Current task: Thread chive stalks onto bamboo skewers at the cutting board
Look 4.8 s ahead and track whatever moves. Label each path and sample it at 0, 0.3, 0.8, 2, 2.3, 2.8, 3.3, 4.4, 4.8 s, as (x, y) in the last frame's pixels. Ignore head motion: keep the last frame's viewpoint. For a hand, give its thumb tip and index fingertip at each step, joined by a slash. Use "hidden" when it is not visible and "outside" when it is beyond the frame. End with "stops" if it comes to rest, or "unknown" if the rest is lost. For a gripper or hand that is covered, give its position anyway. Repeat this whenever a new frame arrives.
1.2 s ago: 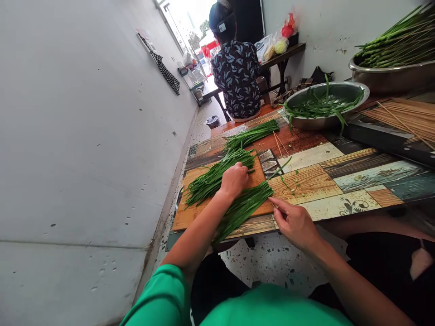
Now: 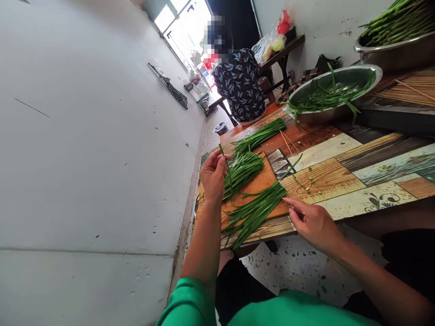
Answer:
single chive stalk: (227, 167) (204, 171) (238, 185) (253, 195) hidden hidden hidden hidden hidden
single chive stalk: hidden hidden hidden hidden hidden (260, 175) (260, 178) (249, 180) (254, 178)
left hand: (226, 157)/(224, 150) (192, 151)/(190, 143) (245, 176)/(250, 170) (263, 184)/(266, 184) (259, 177)/(257, 178) (258, 176)/(259, 177) (259, 178)/(261, 178) (252, 178)/(253, 180) (256, 177)/(256, 178)

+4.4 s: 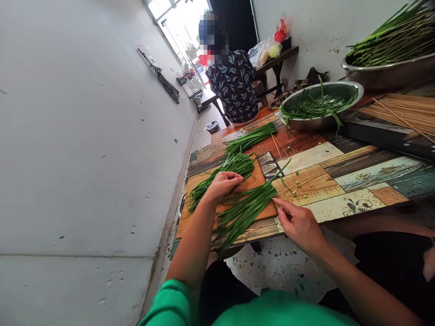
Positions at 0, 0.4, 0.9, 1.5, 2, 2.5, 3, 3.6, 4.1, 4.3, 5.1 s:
single chive stalk: (241, 181) (245, 180) (247, 179) (250, 177) (252, 178) (247, 186) hidden hidden hidden hidden hidden
left hand: (244, 179)/(245, 181) (248, 179)/(248, 179) (248, 179)/(249, 179) (249, 179)/(252, 182) (252, 179)/(254, 178) (250, 184)/(256, 182) (246, 176)/(244, 177) (250, 180)/(250, 182) stops

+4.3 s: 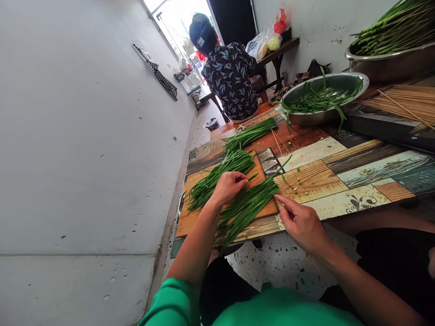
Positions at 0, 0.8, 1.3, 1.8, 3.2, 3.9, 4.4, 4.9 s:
left hand: (247, 181)/(248, 182) (248, 180)/(249, 182) (248, 176)/(250, 179) (249, 175)/(251, 177) (250, 177)/(250, 176) (252, 175)/(252, 173) (252, 175)/(253, 172) (255, 180)/(257, 177)

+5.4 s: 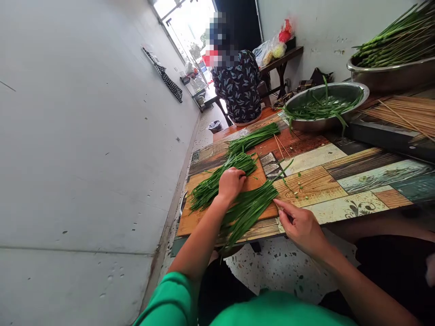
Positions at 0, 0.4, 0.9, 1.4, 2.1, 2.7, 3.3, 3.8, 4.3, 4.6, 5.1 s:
single chive stalk: hidden hidden (253, 174) (254, 178) (256, 175) (252, 183) hidden hidden hidden hidden hidden
left hand: (245, 177)/(246, 176) (250, 173)/(249, 175) (252, 177)/(254, 177) (253, 180)/(254, 181) (255, 177)/(256, 176) (254, 182)/(259, 182) (248, 173)/(246, 177) (252, 177)/(255, 174) stops

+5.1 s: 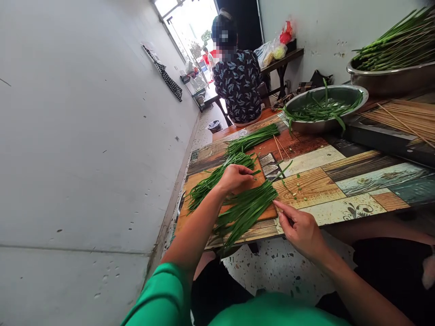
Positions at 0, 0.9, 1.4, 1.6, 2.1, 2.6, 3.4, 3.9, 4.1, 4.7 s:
bamboo skewer threaded with chives: (253, 204) (252, 204) (252, 204) (253, 204) (253, 204) (253, 204) (255, 179) (192, 184) (133, 200) (240, 203)
single chive stalk: (254, 173) (252, 172) (253, 173) (254, 173) (255, 174) (254, 185) hidden hidden hidden hidden
left hand: (255, 177)/(254, 174) (254, 175)/(254, 175) (253, 175)/(254, 176) (254, 175)/(254, 176) (254, 176)/(255, 178) (259, 183)/(261, 184) (236, 203)/(233, 207) (167, 219)/(175, 211) (180, 232)/(132, 207) (194, 218)/(204, 203)
right hand: (281, 213)/(272, 202) (282, 213)/(273, 202) (281, 214)/(271, 202) (281, 213)/(272, 203) (282, 213)/(271, 202) (282, 212)/(272, 201) (285, 190)/(283, 177) (211, 201)/(203, 187) (172, 225)/(141, 210) (273, 210)/(269, 202)

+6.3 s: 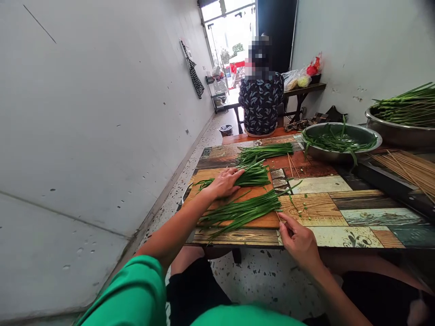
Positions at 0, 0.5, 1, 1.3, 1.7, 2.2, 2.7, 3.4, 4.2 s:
single chive stalk: hidden hidden (253, 164) (250, 156) (223, 137) (250, 187) (253, 190) (253, 190) (257, 187)
left hand: (240, 188)/(245, 171) (247, 169)/(246, 169) (256, 166)/(254, 165) (256, 150)/(255, 150) (224, 140)/(224, 139) (252, 188)/(254, 186) (255, 190)/(256, 189) (255, 190)/(256, 190) (258, 186)/(260, 186)

